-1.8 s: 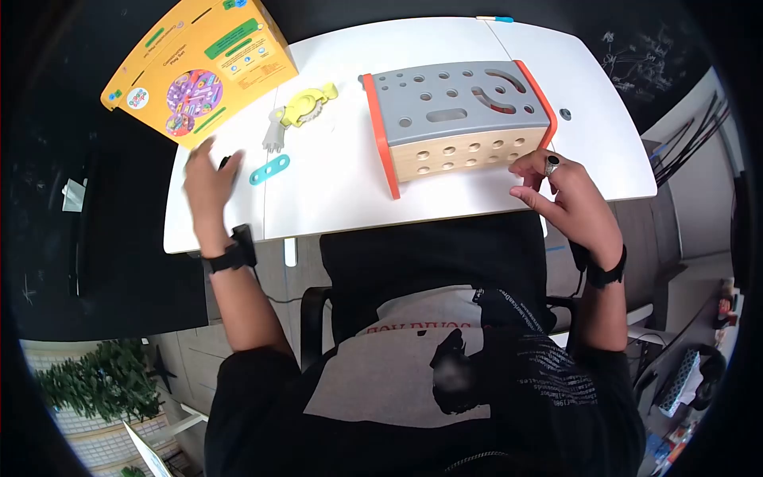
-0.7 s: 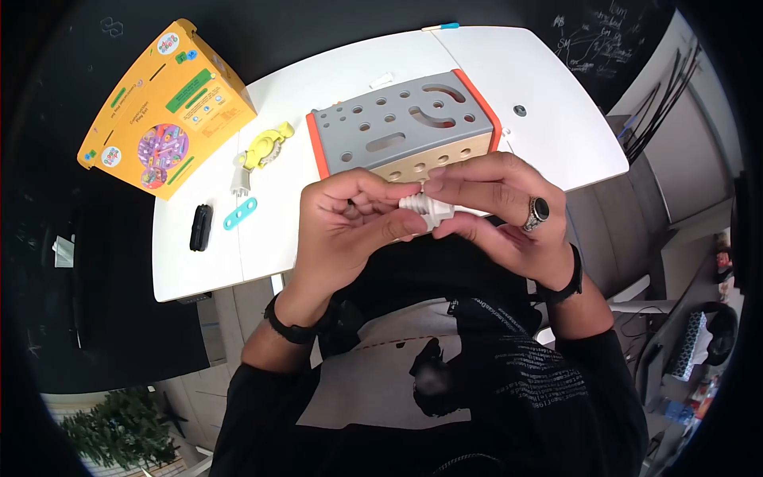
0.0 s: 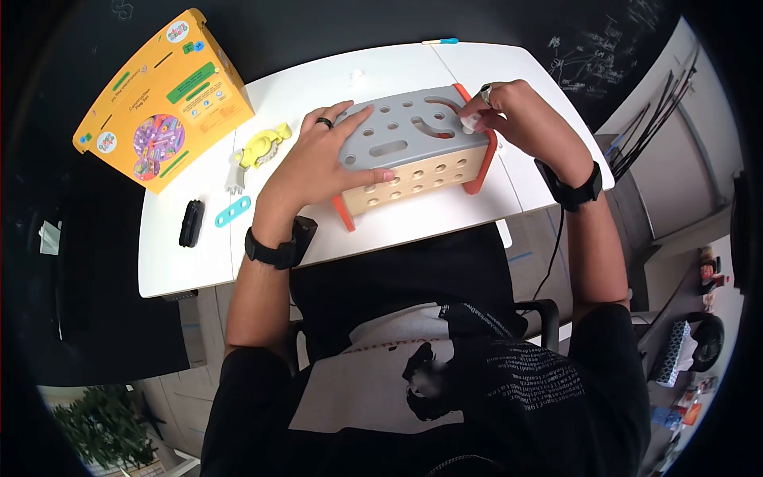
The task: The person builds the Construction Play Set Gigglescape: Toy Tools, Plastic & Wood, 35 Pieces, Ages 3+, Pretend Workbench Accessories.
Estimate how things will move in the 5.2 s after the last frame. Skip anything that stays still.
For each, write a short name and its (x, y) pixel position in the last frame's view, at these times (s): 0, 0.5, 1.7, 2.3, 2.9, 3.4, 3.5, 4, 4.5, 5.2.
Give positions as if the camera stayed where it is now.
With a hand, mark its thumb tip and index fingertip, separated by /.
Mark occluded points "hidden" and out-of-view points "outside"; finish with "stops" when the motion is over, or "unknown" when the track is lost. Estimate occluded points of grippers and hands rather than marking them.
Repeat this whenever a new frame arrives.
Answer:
right hand: (478, 118)/(466, 110) (447, 113)/(482, 107) (465, 119)/(469, 111) (482, 121)/(487, 114) (467, 123)/(487, 119) (459, 126)/(485, 124) (453, 125)/(487, 125) (459, 118)/(482, 120) (449, 124)/(482, 124) (485, 118)/(480, 117)

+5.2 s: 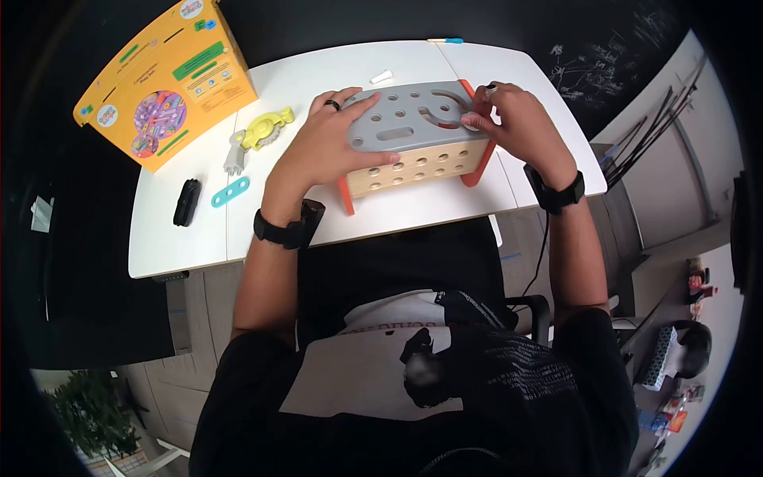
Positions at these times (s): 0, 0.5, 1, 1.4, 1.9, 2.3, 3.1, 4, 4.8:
wooden toy toolbox workbench: (412, 137) (413, 138) (413, 138) (415, 138) (414, 132) (361, 33) (331, 131) (379, 135) (352, 93)
large white toy bolt: (472, 122) (474, 120) (472, 117) (473, 117) (468, 97) outside hidden hidden hidden
left hand: (394, 164)/(372, 97) (392, 162)/(372, 97) (391, 161)/(374, 98) (384, 172)/(375, 91) (410, 153)/(393, 74) (324, 54)/(321, 30) (300, 175)/(302, 145) (375, 154)/(378, 156) (353, 152)/(282, 111)
right hand: (488, 113)/(484, 112) (474, 116)/(465, 110) (475, 110)/(467, 105) (496, 114)/(480, 93) (498, 174)/(491, 164) (467, 143)/(469, 139) (410, 179)/(401, 146) (457, 166)/(447, 155) (443, 156)/(438, 134)

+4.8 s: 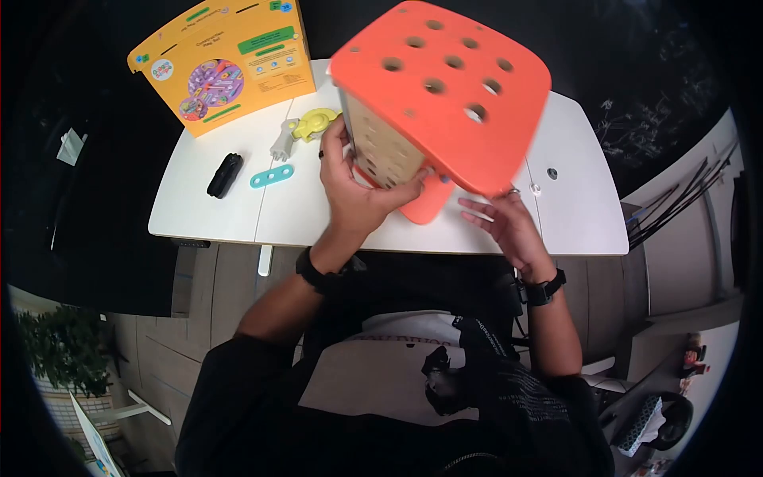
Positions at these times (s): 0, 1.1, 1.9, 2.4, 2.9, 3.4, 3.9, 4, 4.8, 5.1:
wooden toy toolbox workbench: (423, 113) (358, 188) (364, 186) (383, 174) (393, 174) (390, 169) (404, 150) (420, 137) (428, 206) (425, 194)
large white toy bolt: hidden (421, 200) (421, 200) (448, 165) (456, 159) (455, 150) (446, 97) (426, 55) hidden hidden
gray toy bolt: hidden (385, 111) (384, 122) (497, 184) (430, 222) (430, 197) (432, 155) (432, 121) (411, 160) (407, 167)
left hand: (413, 170)/(351, 113) (356, 249)/(374, 206) (317, 233)/(342, 130) (361, 211)/(369, 118) (376, 207)/(375, 116) (378, 203)/(373, 114) (392, 167)/(366, 95) (403, 148)/(372, 92) (365, 176)/(395, 181) (380, 169)/(386, 142)
right hand: (490, 192)/(488, 169) (440, 239)/(438, 176) (397, 132)/(383, 123) (494, 203)/(499, 183) (423, 244)/(427, 222) (425, 201)/(472, 164) (457, 194)/(441, 210) (456, 191)/(437, 197) (511, 172)/(502, 162) (495, 157)/(499, 154)

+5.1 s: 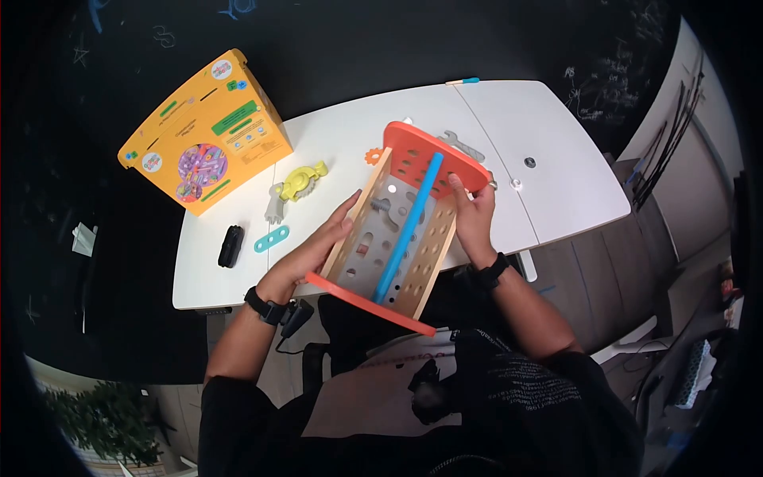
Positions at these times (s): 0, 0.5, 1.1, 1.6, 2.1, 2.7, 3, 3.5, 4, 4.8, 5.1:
wooden toy toolbox workbench: (399, 224) (382, 219) (400, 225) (415, 226) stops
gray toy bolt: (378, 204) (361, 210) (377, 215) (389, 219) stops
gray toy nut: (529, 162) (531, 160) (533, 156) hidden hidden (397, 218) stops
left hand: (351, 214)/(355, 186) (356, 229)/(354, 209) (369, 226)/(362, 210) (385, 229)/(376, 216) stops
right hand: (454, 170)/(460, 165) (515, 141)/(516, 138) (538, 159)/(533, 153) (433, 245)/(427, 241) (415, 226)/(415, 213) (397, 216)/(404, 211) (398, 213)/(404, 213) (398, 215)/(405, 218) (397, 217)/(402, 213) (392, 213)/(405, 218) (395, 220)/(405, 216)

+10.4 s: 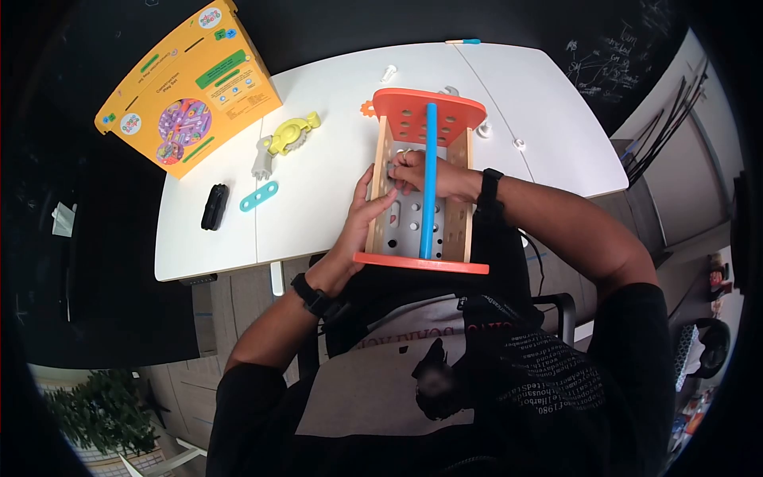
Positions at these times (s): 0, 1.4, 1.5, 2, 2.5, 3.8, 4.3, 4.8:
wooden toy toolbox workbench: (422, 182) (424, 184) (425, 184) (424, 180) (424, 181) (397, 146) stops
gray toy bolt: hidden hidden hidden hidden (391, 171) (423, 167) (426, 173) (427, 173)
left hand: (392, 187)/(380, 164) (393, 191)/(380, 166) (393, 190)/(380, 166) (392, 188)/(379, 165) (393, 187)/(378, 163) (379, 176)/(420, 151) (402, 199)/(418, 154) (418, 176)/(408, 122)
right hand: (386, 168)/(394, 179) (385, 169)/(399, 178) (387, 167)/(398, 175) (384, 165)/(393, 175) (414, 184)/(417, 177) (457, 164)/(449, 103) (462, 162)/(453, 117) (466, 125)/(455, 113)

